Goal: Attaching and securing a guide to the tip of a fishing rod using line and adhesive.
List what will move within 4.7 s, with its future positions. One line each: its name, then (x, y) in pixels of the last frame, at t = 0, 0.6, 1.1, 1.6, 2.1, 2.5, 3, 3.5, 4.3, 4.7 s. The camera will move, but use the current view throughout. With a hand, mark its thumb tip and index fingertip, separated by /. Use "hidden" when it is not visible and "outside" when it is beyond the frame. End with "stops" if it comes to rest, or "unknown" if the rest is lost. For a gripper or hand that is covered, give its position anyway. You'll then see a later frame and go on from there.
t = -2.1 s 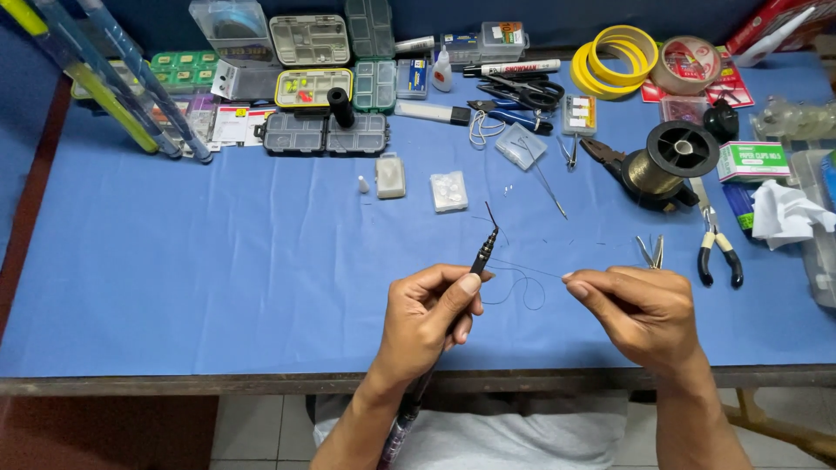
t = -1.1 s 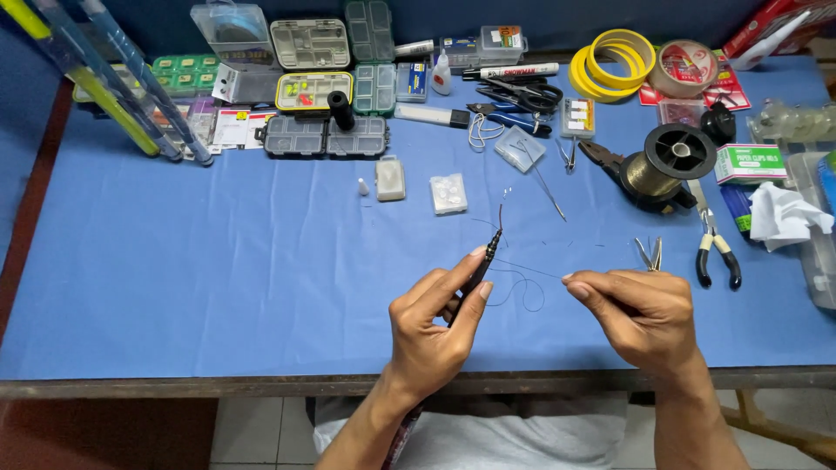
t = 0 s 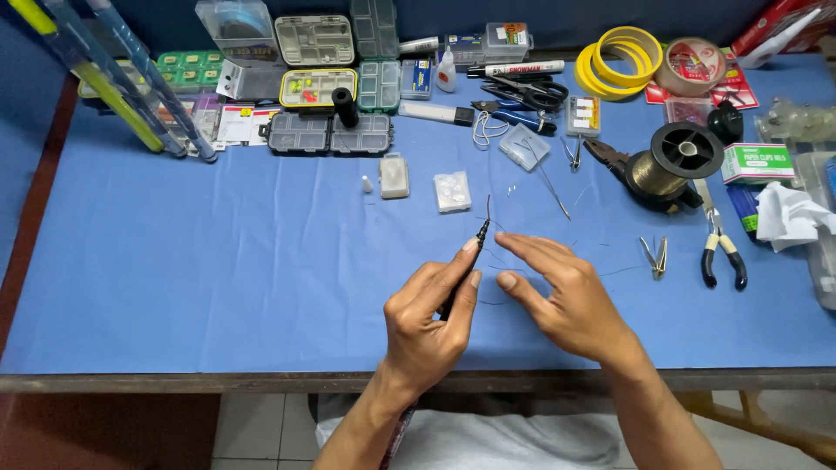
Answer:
thin dark thread: (494, 266) (496, 274) (497, 280) (505, 273) (509, 272) (513, 272) stops
left hand: (472, 274)/(469, 243) (476, 275)/(476, 245) (480, 275)/(480, 246) (485, 280)/(485, 248) (487, 288)/(485, 251) (484, 290)/(484, 253) (473, 284)/(485, 251) (479, 284)/(487, 286) (480, 284)/(490, 285) (480, 284)/(484, 280)
right hand: (501, 279)/(495, 240) (521, 243)/(486, 234) (519, 240)/(512, 243) (530, 261)/(526, 223) (539, 261)/(534, 222) (547, 264)/(540, 223) (547, 270)/(538, 215) (548, 271)/(539, 216) (551, 271)/(545, 220) (554, 272)/(549, 222)

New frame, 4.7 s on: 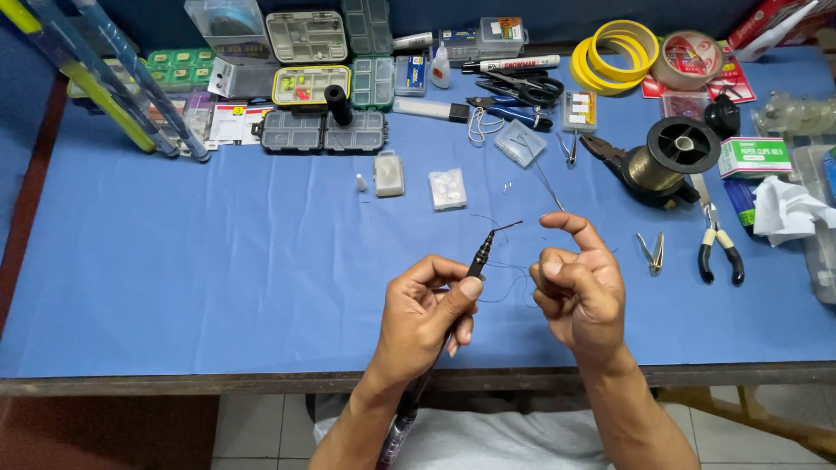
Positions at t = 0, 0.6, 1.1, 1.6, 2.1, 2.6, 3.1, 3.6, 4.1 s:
thin dark thread: (513, 272) (511, 271) (508, 268) (508, 268) (508, 268) (523, 286) (524, 287) (524, 288) (508, 285)
silver and gold nail clipper: (652, 256) (652, 256) (652, 256) (652, 256) (652, 256) (649, 245) (648, 238) (614, 244) (522, 257)
left hand: (475, 283)/(479, 279) (476, 277)/(488, 273) (487, 270)/(490, 267) (492, 263)/(485, 260) (495, 265)/(492, 262) (490, 262)/(489, 270) (492, 262)/(490, 273) (494, 263)/(491, 274) (495, 269)/(496, 265)
right hand: (550, 270)/(544, 220) (542, 272)/(538, 223) (536, 267)/(532, 221) (529, 267)/(526, 223) (528, 269)/(525, 224) (610, 227)/(610, 222) (648, 244)/(653, 245) (622, 247)/(618, 257) (523, 276)/(545, 239)

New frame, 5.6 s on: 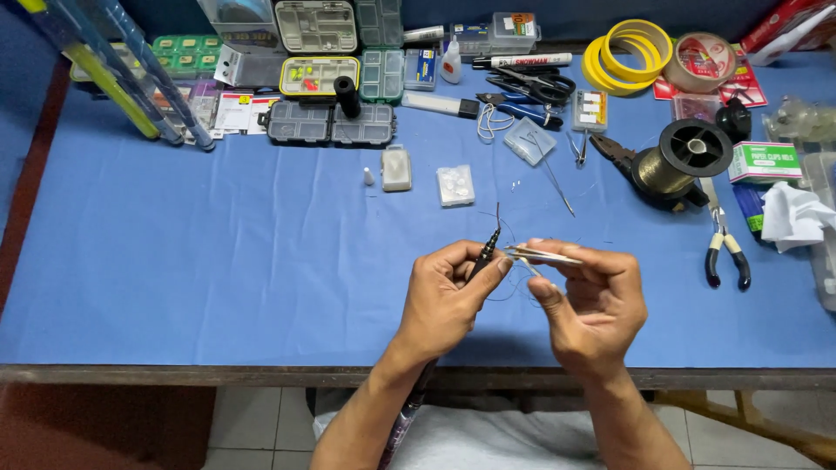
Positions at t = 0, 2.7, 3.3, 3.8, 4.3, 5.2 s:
black telescopic fishing rod: (481, 262) (478, 231) (480, 234) (475, 240) (473, 241) (466, 235)
thin dark thread: (520, 285) (521, 262) (523, 267) (520, 271) (519, 273) (514, 268)
silver and gold nail clipper: (541, 258) (567, 268) stops
slim translucent white plastic case: hidden hidden hidden (698, 290) (676, 299) (668, 278)
left hand: (504, 262)/(506, 261) (499, 229)/(499, 240) (502, 231)/(498, 245) (498, 236)/(496, 250) (497, 239)/(494, 252) (489, 232)/(488, 246)
right hand: (531, 283)/(566, 254) (734, 223)/(741, 217) unknown

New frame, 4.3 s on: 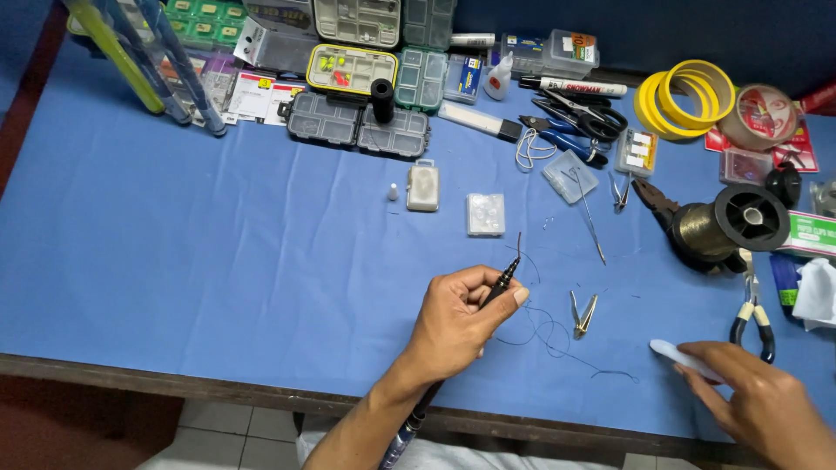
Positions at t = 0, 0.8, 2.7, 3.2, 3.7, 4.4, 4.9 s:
black telescopic fishing rod: (496, 289) (490, 280) (481, 274) (482, 274) (482, 275) stops
thin dark thread: (542, 333) (538, 326) (531, 314) (530, 313) (532, 316) (511, 324) (519, 297)
slim translucent white plastic case: (683, 359) (678, 337) hidden hidden hidden hidden hidden
left hand: (523, 292)/(518, 303) (517, 283)/(511, 295) (507, 273)/(506, 282) (506, 271)/(506, 280) (507, 274)/(506, 283) (505, 276)/(507, 285) (513, 281)/(508, 290)
right hand: (685, 382)/(678, 353) (682, 357)/(682, 328) (672, 407)/(675, 407) unknown

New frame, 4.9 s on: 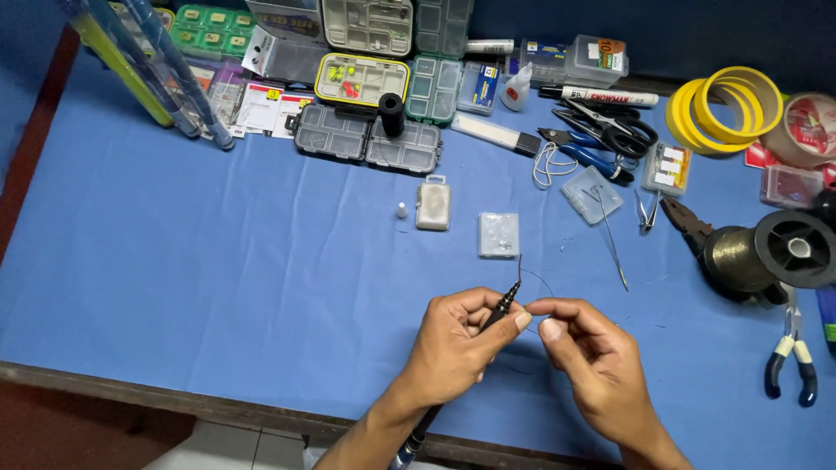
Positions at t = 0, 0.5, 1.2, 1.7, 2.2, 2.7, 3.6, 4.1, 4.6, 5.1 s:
black telescopic fishing rod: (499, 311) (509, 329) (511, 338) (507, 349) (514, 340) (521, 348) (529, 371) (514, 348) stops
thin dark thread: (533, 332) (562, 372) (552, 377) (558, 355) (559, 355) (562, 359) (567, 365) (567, 387) stops
left hand: (526, 317)/(521, 324) (538, 334)/(535, 345) (542, 342)/(536, 352) (548, 362)/(539, 344) (530, 357)/(506, 352) (540, 369)/(515, 356) (540, 370)/(545, 345) (527, 350)/(528, 322) stops
right hand: (547, 327)/(528, 312) (589, 315)/(547, 277) (576, 337)/(550, 304) (577, 356)/(567, 364) (593, 357)/(584, 361) (597, 362)/(587, 367) (600, 365)/(591, 370) (706, 323)/(694, 310) (610, 287)/(610, 277) (584, 325)/(576, 316)

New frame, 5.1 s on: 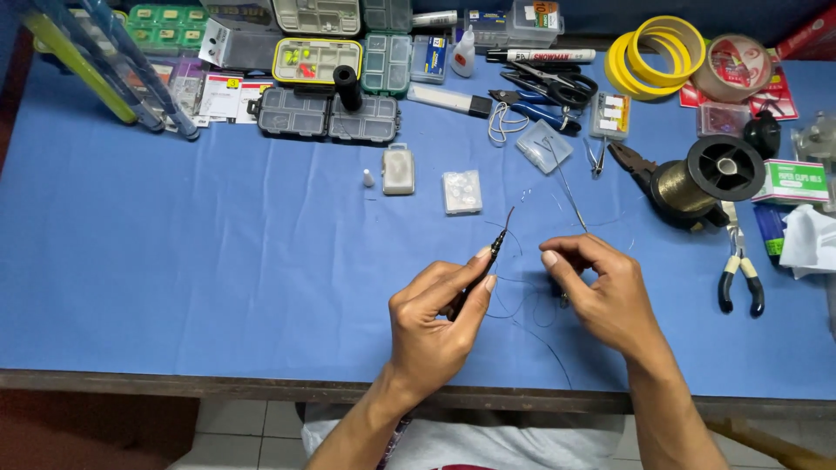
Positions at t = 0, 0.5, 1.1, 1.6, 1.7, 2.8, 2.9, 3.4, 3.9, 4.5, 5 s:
black telescopic fishing rod: (482, 272) (483, 272) (482, 274) (488, 280) (487, 279) (488, 280) (489, 279) (487, 284) (495, 280) (503, 283) (509, 285)
thin dark thread: (529, 303) (514, 289) (534, 300) (526, 293) (518, 286) (540, 296) stops
left hand: (490, 280)/(486, 250) (491, 281)/(487, 251) (490, 283)/(486, 254) (495, 288)/(494, 258) (495, 286)/(493, 258) (495, 297)/(491, 263) (494, 298)/(493, 262) (500, 302)/(490, 267) (491, 292)/(502, 304) (495, 295)/(505, 314) (498, 298)/(514, 314)
right hand: (547, 257)/(540, 252) (533, 295)/(513, 307) (710, 311)/(699, 322) (555, 293)/(542, 239) (532, 296)/(502, 248) (639, 319)/(635, 319) (639, 317)/(636, 319) (641, 319)/(635, 320) (640, 318)/(637, 322) (635, 318)/(630, 322) (628, 315)/(623, 320)

